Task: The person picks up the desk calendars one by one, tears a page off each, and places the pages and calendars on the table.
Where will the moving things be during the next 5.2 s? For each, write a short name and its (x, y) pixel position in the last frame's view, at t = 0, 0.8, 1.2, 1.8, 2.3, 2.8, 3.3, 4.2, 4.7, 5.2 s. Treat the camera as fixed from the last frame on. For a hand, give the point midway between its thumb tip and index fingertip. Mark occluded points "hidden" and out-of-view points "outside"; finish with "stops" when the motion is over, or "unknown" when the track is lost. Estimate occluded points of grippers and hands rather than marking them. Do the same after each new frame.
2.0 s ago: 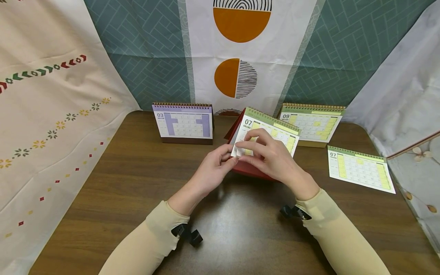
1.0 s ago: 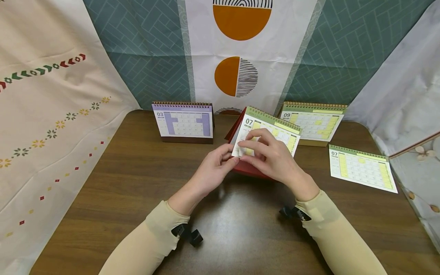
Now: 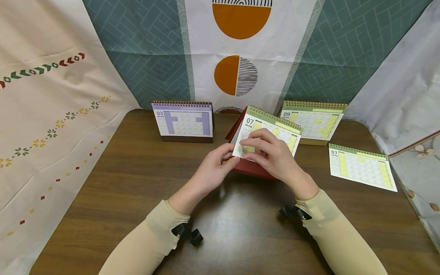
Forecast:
green desk calendar with red base: (265, 143) (265, 143) (265, 143) (265, 143) (264, 142) (262, 129) stops
green July calendar page: (267, 138) (267, 138) (267, 138) (268, 139) (266, 136) (264, 124) stops
left hand: (240, 155) (240, 156) (240, 156) (241, 156) (239, 153) (233, 146) (233, 145) (232, 144) stops
right hand: (240, 152) (241, 152) (241, 152) (239, 153) (250, 139) (291, 113) (293, 112) (291, 114) (294, 114) (296, 112)

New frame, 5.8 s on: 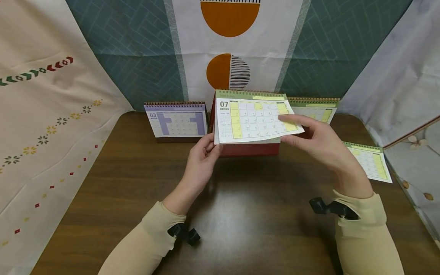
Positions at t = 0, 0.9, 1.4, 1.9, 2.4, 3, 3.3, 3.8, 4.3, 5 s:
green desk calendar with red base: (248, 126) (250, 128) (247, 125) (248, 125) (249, 126) (252, 130) (252, 131) (253, 132) (253, 135) (253, 139)
green July calendar page: (256, 117) (255, 106) (248, 117) (250, 119) (251, 120) (254, 125) (254, 126) (254, 127) (257, 130) (258, 131)
left hand: (220, 140) (223, 142) (221, 139) (222, 140) (223, 142) (227, 146) (228, 146) (228, 147) stops
right hand: (279, 128) (289, 120) (269, 136) (260, 144) (255, 144) (242, 140) (237, 144) (237, 145) (242, 138) (241, 147)

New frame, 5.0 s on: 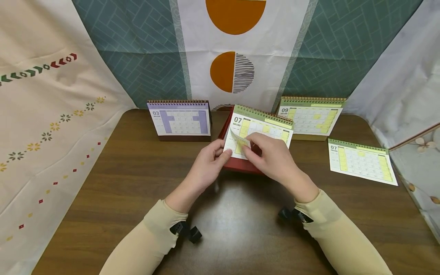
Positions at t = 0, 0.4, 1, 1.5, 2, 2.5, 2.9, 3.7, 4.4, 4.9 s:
green desk calendar with red base: (256, 139) (253, 141) (255, 142) (254, 141) (253, 143) (252, 144) (254, 144) (256, 144) (239, 144) (244, 145)
green July calendar page: (262, 131) (260, 123) (275, 114) (290, 110) (316, 109) (334, 106) (342, 108) (344, 108) (385, 121) (396, 140)
left hand: (231, 150) (228, 150) (228, 150) (226, 149) (223, 151) (221, 152) (222, 152) (223, 152) (208, 149) (212, 150)
right hand: (245, 147) (270, 128) (287, 107) (301, 94) (337, 83) (363, 84) (374, 87) (377, 87) (426, 102) (415, 122)

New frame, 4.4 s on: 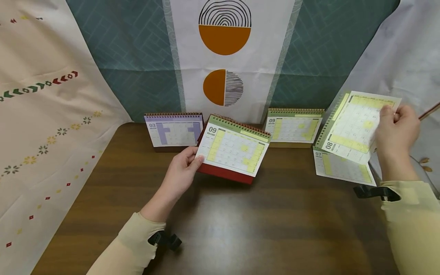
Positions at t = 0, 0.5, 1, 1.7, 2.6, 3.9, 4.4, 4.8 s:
green desk calendar with red base: (232, 150) (236, 150) (239, 151) (238, 149) (238, 151) (236, 146) (236, 143) (237, 141)
green July calendar page: (356, 126) (367, 141) (336, 159) (340, 170) (342, 175) stops
right hand: (387, 108) (380, 125) (338, 149) (317, 181) (264, 166) (261, 153) (260, 149) (262, 150)

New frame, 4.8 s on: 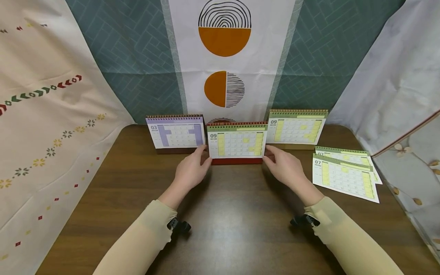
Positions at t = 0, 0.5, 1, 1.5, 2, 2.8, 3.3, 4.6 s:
green desk calendar with red base: (237, 143) (238, 143) (237, 137) (237, 132) stops
left hand: (207, 152) (212, 152) (214, 147) (218, 143) (219, 141) (219, 142) (212, 146) (158, 138)
right hand: (263, 151) (260, 153) (257, 148) (258, 143) (258, 142) (259, 144) (253, 143) (219, 145)

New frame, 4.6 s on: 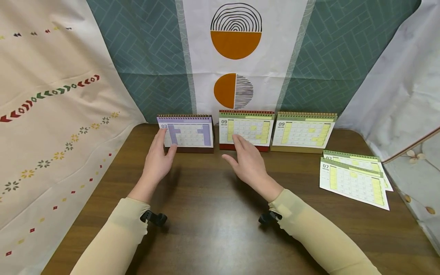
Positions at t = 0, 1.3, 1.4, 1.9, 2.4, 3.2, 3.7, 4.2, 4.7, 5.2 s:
purple desk calendar: (186, 134) (186, 134) (186, 134) (185, 134) (183, 141) (187, 151) (204, 152) (232, 148) (250, 140) (254, 138)
left hand: (168, 137) (159, 134) (160, 135) (163, 137) (159, 143) (162, 149) (178, 149) (204, 144) (220, 146) (222, 154)
right hand: (226, 145) (209, 140) (208, 140) (206, 139) (206, 143) (215, 148) (233, 149) (260, 149) (278, 143) (284, 140)

